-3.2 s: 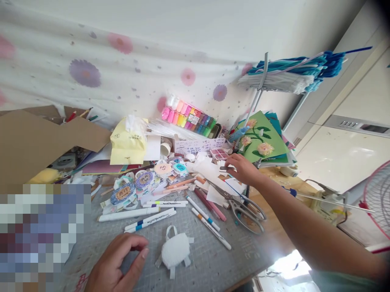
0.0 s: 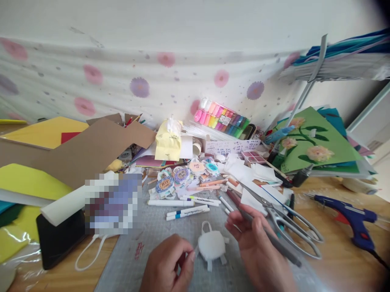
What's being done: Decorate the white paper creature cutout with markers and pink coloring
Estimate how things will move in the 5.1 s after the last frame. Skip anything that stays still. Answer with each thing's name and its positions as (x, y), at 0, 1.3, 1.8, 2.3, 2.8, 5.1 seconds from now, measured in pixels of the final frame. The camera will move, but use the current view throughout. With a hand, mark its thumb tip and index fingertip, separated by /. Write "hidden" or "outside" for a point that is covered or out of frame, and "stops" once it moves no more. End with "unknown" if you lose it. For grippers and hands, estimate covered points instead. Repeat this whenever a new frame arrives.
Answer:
gray marker pen: (270, 237) outside (281, 257) (241, 248) (239, 252) (243, 246)
left hand: (193, 253)/(193, 264) outside (212, 288)/outside (206, 259)/(205, 241) (207, 263)/(205, 245) (199, 266)/(202, 243)
right hand: (255, 221)/(244, 210) outside/(240, 282) (254, 242)/(253, 236) (219, 242)/(230, 248) (219, 248)/(229, 254) (223, 236)/(231, 247)

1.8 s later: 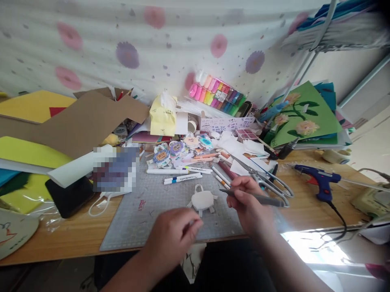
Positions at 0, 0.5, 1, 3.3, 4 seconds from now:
gray marker pen: (253, 198) (224, 198) (223, 201) (226, 196) (223, 196)
left hand: (199, 221)/(200, 228) (197, 208)/(196, 198) (197, 211)/(196, 200) (191, 214)/(194, 200) (198, 210)/(197, 199)
right hand: (234, 190)/(234, 187) (207, 195)/(215, 199) (207, 199)/(214, 203) (210, 191)/(217, 198) (208, 194)/(215, 198)

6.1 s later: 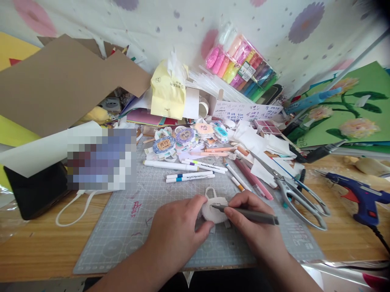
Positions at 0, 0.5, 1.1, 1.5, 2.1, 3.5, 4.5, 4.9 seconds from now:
gray marker pen: (246, 214) (243, 215) (251, 216) (250, 218) (258, 213) hidden (255, 213) (253, 214)
right hand: (224, 207)/(230, 213) (223, 210)/(231, 215) (229, 208)/(238, 217) (230, 208)/(239, 217) (236, 202)/(244, 213) unknown

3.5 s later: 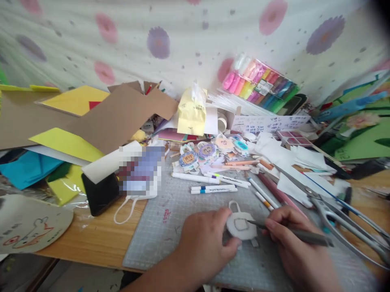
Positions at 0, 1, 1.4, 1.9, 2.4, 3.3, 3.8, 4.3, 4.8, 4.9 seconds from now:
gray marker pen: hidden (289, 234) (285, 235) (284, 236) (280, 234) (274, 232) (282, 231) (291, 232) (284, 228) (286, 228)
left hand: (238, 242)/(234, 221) (234, 235)/(231, 218) stops

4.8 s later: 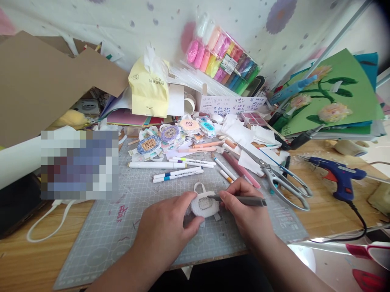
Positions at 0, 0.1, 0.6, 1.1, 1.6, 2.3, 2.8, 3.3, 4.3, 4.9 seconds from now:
gray marker pen: (239, 200) (241, 199) (243, 200) (233, 203) (229, 207) (232, 208) (238, 205) (247, 202) (243, 205) (234, 207)
right hand: (221, 191)/(228, 201) (223, 190)/(231, 200) (224, 190)/(233, 202) (214, 194)/(224, 205) (209, 200)/(218, 208) (211, 201)/(221, 210) (220, 197)/(229, 208) (227, 193)/(236, 205) (221, 197)/(232, 209) (218, 197)/(228, 208)

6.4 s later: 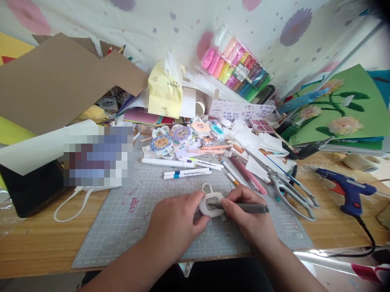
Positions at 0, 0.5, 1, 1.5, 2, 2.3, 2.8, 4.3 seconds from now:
gray marker pen: (239, 207) (245, 206) (246, 207) (249, 203) (247, 207) (250, 202) (247, 205) (236, 205)
right hand: (221, 200)/(231, 210) (228, 195)/(237, 207) (228, 195)/(238, 209) (232, 192)/(241, 206) (229, 197)/(239, 209) (233, 191)/(242, 204) (231, 194)/(241, 207) (219, 197)/(227, 206)

